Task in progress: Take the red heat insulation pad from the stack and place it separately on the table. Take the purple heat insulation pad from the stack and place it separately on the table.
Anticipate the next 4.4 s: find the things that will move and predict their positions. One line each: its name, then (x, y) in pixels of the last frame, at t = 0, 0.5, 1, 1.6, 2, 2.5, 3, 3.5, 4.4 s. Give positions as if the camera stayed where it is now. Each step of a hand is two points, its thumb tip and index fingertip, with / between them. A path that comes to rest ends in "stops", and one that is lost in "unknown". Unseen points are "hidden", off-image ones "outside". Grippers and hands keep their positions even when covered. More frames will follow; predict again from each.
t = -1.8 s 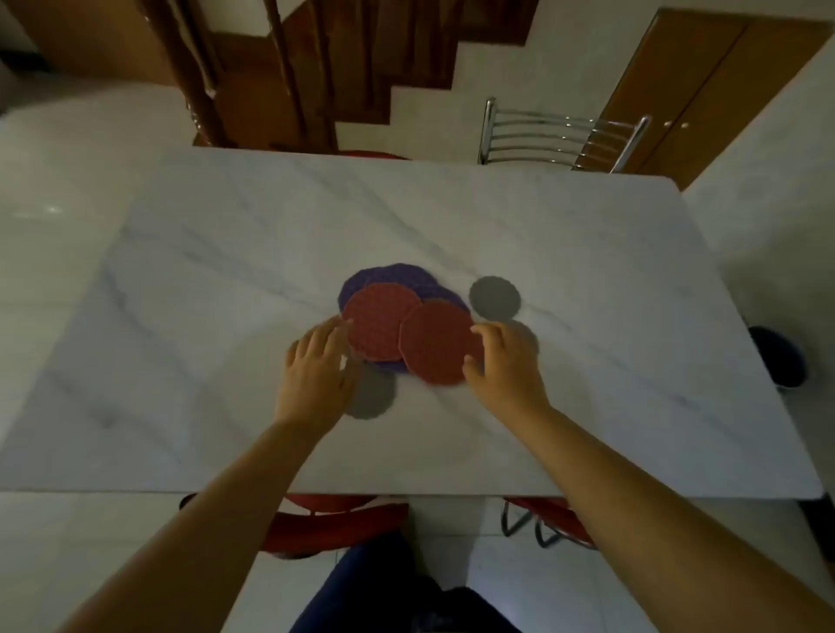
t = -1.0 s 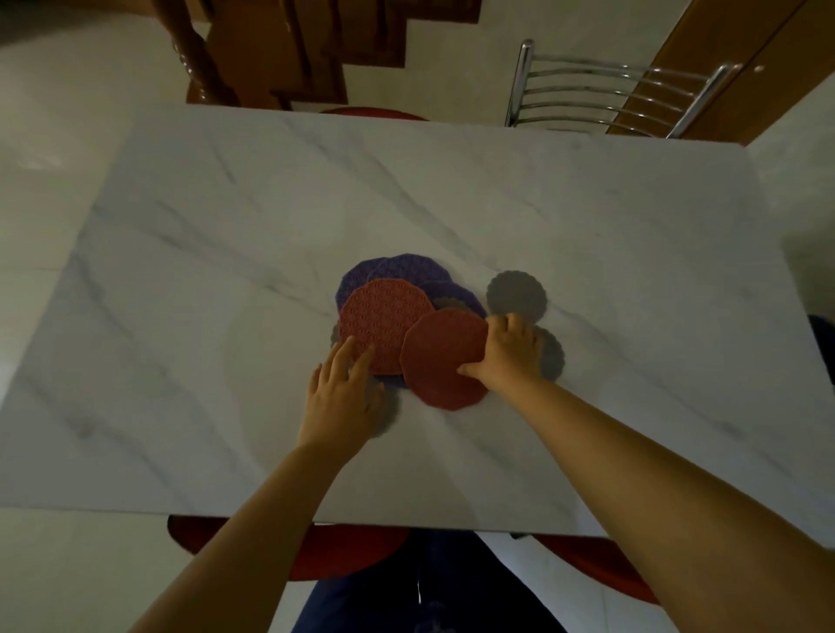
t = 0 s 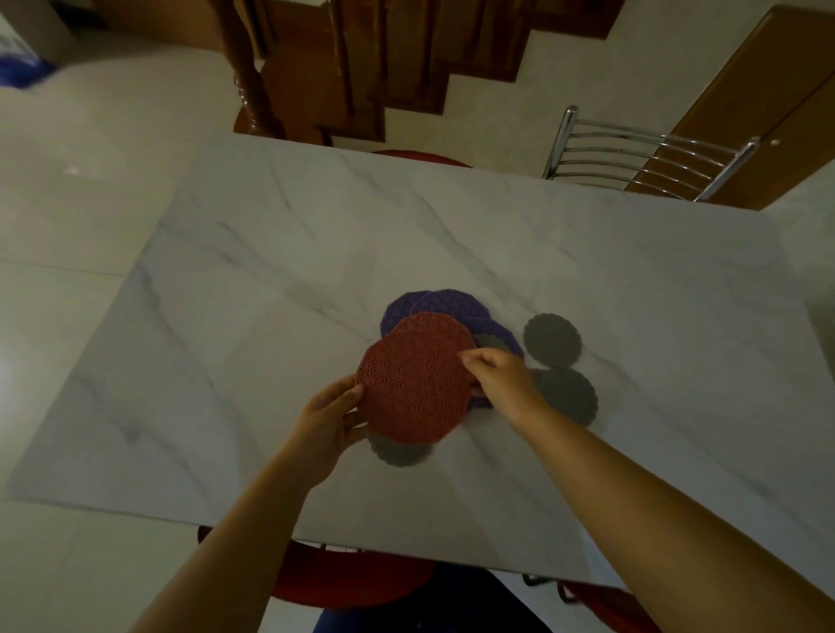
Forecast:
red heat insulation pad: (415, 386) (341, 404) (347, 401) (402, 390) hidden hidden hidden hidden hidden
red heat insulation pad: (432, 339) (427, 357) (428, 367) (428, 385) (436, 396) (430, 399) (362, 384) (368, 393) hidden
purple heat insulation pad: hidden hidden hidden hidden (438, 357) (438, 357) (438, 357) (448, 359) (445, 392)
left hand: (362, 391)/(373, 382) (291, 420)/(304, 405) (298, 417)/(312, 401) (354, 402)/(369, 383) (372, 401)/(395, 388) (380, 415)/(387, 394) (315, 412)/(322, 390) (321, 416)/(328, 395) (389, 409)/(400, 388)
right hand: (462, 357)/(458, 351) (436, 366)/(477, 321) (456, 355)/(469, 345) (478, 368)/(473, 362) (483, 374)/(480, 368) (473, 379)/(473, 361) (459, 376)/(489, 341) (489, 356)/(487, 346) (489, 386)/(486, 360)

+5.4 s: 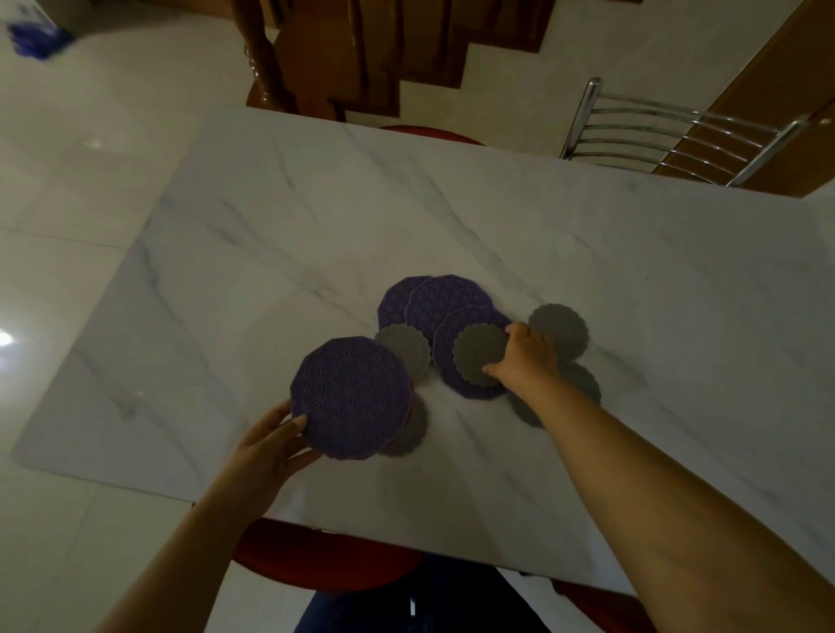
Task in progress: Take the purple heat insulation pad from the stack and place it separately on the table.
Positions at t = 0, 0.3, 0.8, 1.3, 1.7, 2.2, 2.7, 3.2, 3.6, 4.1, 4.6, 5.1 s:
purple heat insulation pad: (351, 397) (368, 394) (412, 395) (405, 396) (403, 401) (422, 418) hidden hidden hidden hidden hidden hidden
purple heat insulation pad: (472, 351) (472, 351) (472, 351) (478, 350) (483, 351) (458, 401) (435, 423) (396, 403) (357, 383) (309, 377) (361, 358) (378, 355)
purple heat insulation pad: (447, 311) (447, 311) (447, 311) (447, 311) (447, 311) (447, 311) (447, 311) (447, 311) (447, 311) (447, 311) (447, 315) (478, 302)
gray scalloped coaster: (480, 354) (488, 355) (584, 371) (579, 375) (575, 377) stops
gray scalloped coaster: (402, 354) (402, 354) (402, 354) (402, 354) (402, 354) (402, 354) (402, 354) (402, 354) (402, 354) (386, 360) hidden hidden
left hand: (301, 422)/(313, 399) (316, 416)/(326, 392) (360, 409)/(368, 389) (353, 418)/(360, 394) (355, 417)/(363, 396) (376, 412)/(389, 393) (374, 411)/(393, 395) (356, 410)/(368, 392) (316, 413)/(330, 396) (268, 421)/(282, 402) (317, 398)/(331, 378) (336, 390)/(348, 373)
right hand: (480, 369)/(511, 331) (500, 353)/(518, 340) (570, 362)/(595, 340) (483, 363)/(508, 307) (515, 321)/(514, 314) (504, 370)/(499, 363) (486, 406)/(484, 368) (452, 396)/(459, 356) (433, 361)/(431, 341) (390, 378)/(396, 340) (455, 325)/(490, 295) (508, 295)/(517, 285)

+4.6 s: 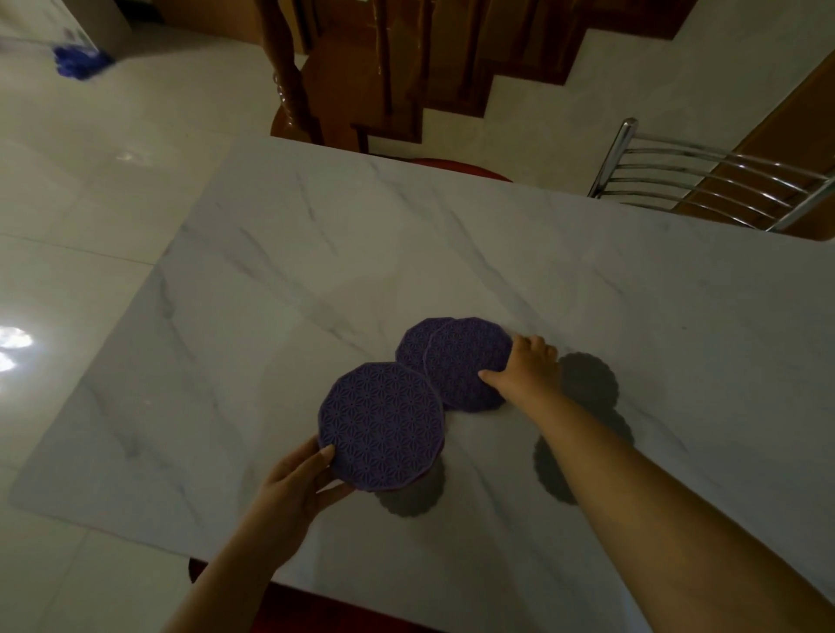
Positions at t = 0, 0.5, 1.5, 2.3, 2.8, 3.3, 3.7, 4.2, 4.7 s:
purple heat insulation pad: (381, 426) (397, 420) hidden hidden hidden hidden hidden hidden hidden
purple heat insulation pad: (470, 364) (506, 359) (469, 446) (417, 427) (414, 427) (479, 458) (503, 499) hidden hidden
purple heat insulation pad: (423, 351) (423, 351) (423, 351) (442, 353) (448, 359) (617, 392) (560, 508) (540, 517) (543, 541)
left hand: (329, 453)/(345, 430) (350, 444)/(363, 425) (390, 448)/(415, 429) (365, 462)/(368, 425) (361, 458)/(364, 419) (417, 476)/(420, 431) (449, 509)/(452, 455) (455, 537)/(466, 473) (467, 545)/(473, 485)
right hand: (476, 372)/(514, 340) (538, 350)/(547, 338) (500, 436)/(521, 407) (454, 367)/(480, 347) (470, 358)/(494, 340) (663, 400)/(684, 384) (624, 500)/(625, 476) (589, 527)/(610, 471) (591, 557)/(617, 506)

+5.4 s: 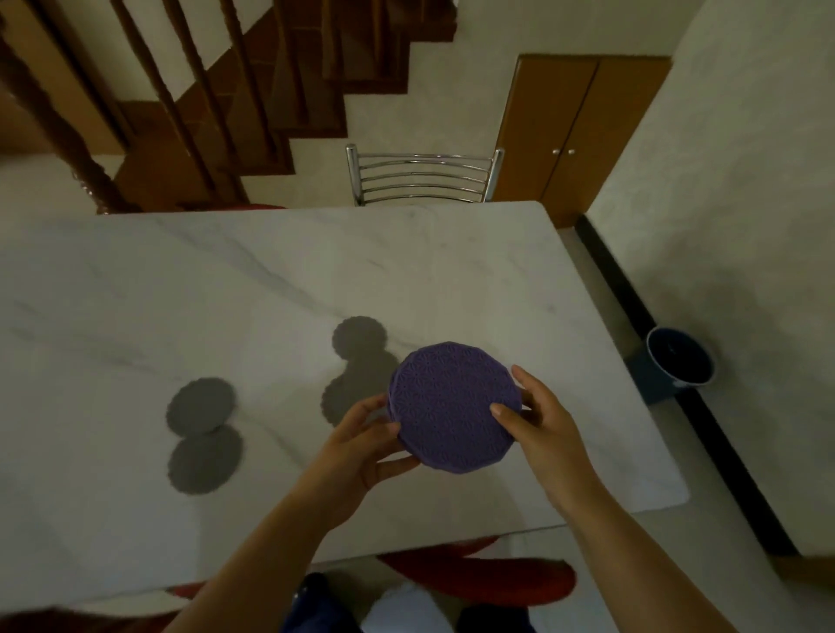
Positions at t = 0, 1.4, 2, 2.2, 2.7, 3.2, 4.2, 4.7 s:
purple heat insulation pad: hidden (525, 384) (491, 373) (494, 376) (491, 380) (410, 458) (486, 452) (479, 454)
purple heat insulation pad: (457, 406) (571, 359) (552, 322) stops
left hand: (401, 431)/(400, 403) (519, 403)/(505, 388) (495, 397)/(473, 386) (495, 400)/(476, 387) (474, 409)/(462, 390) (359, 493)/(362, 461) (253, 537)/(266, 501) (272, 529)/(281, 497)
right hand: (492, 403)/(508, 364) (610, 349)/(606, 331) (578, 322)/(576, 318) (581, 320)/(584, 319) (542, 343)/(528, 336) (456, 438)/(466, 424) (517, 461)/(516, 457) (516, 479)/(515, 480)

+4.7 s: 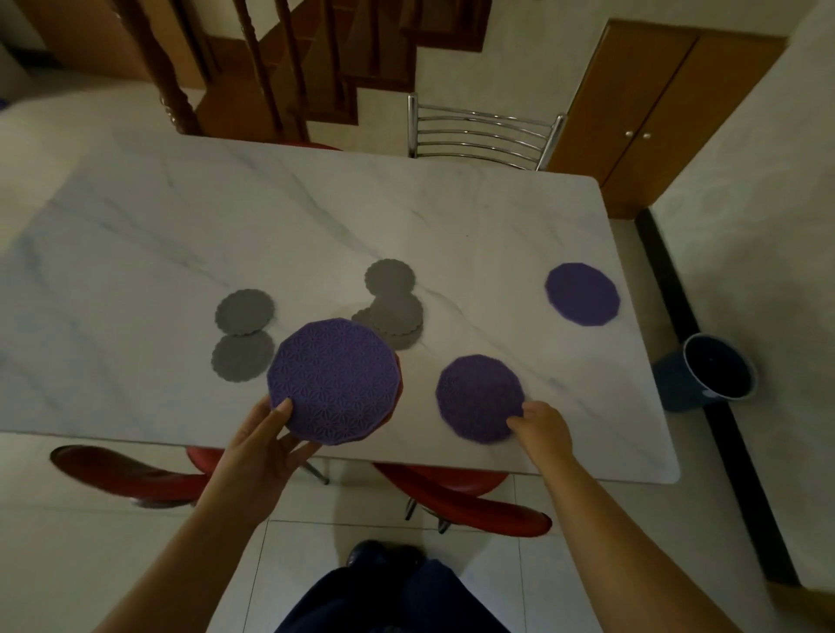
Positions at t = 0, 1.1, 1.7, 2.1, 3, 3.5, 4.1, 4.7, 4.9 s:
purple heat insulation pad: hidden hidden (34, 329) outside (25, 334) (23, 333) (49, 322) (39, 337) (22, 333)
purple heat insulation pad: hidden (101, 345) (52, 328) (144, 351) (237, 324) (233, 306) (183, 369) stops
left hand: (288, 405)/(299, 383) (29, 356)/(69, 335) outside/(1, 329) outside outside outside outside/(4, 316) outside outside
right hand: (510, 425)/(509, 425) (108, 330)/(119, 314) (79, 312)/(86, 295) (153, 354)/(161, 343) (248, 331)/(256, 318) (243, 309)/(252, 299) (199, 368)/(204, 361) (205, 375)/(211, 362) (153, 338)/(171, 322)

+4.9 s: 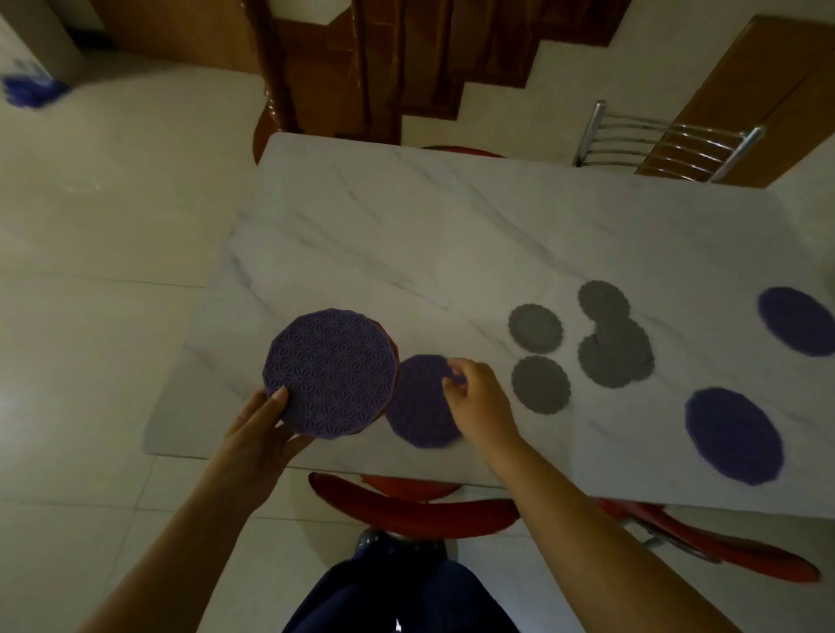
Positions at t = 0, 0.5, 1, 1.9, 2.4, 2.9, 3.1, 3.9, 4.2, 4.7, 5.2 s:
red heat insulation pad: hidden hidden hidden (274, 156) (309, 116) (291, 112) (289, 112) (292, 117) (305, 121) (364, 57) (414, 88)
purple heat insulation pad: (330, 373) (195, 353) (69, 308) (279, 216) (259, 233) (264, 248) stops
left hand: (283, 393)/(298, 374) (124, 378)/(146, 359) outside/(25, 303) (245, 137)/(265, 145) (290, 90)/(311, 105) (280, 93)/(292, 94) (278, 94)/(288, 94) (280, 98)/(290, 100) (296, 99)/(310, 105) (365, 44)/(382, 59) (431, 59)/(439, 85)
right hand: (447, 377)/(447, 357) (235, 331)/(246, 297) (90, 301)/(102, 287) (276, 235)/(296, 231) (243, 251)/(257, 260) (245, 265)/(263, 280) (245, 267)/(262, 283) (255, 266)/(273, 289) (279, 188)/(302, 202) (359, 57)/(371, 65) (398, 97)/(403, 110)

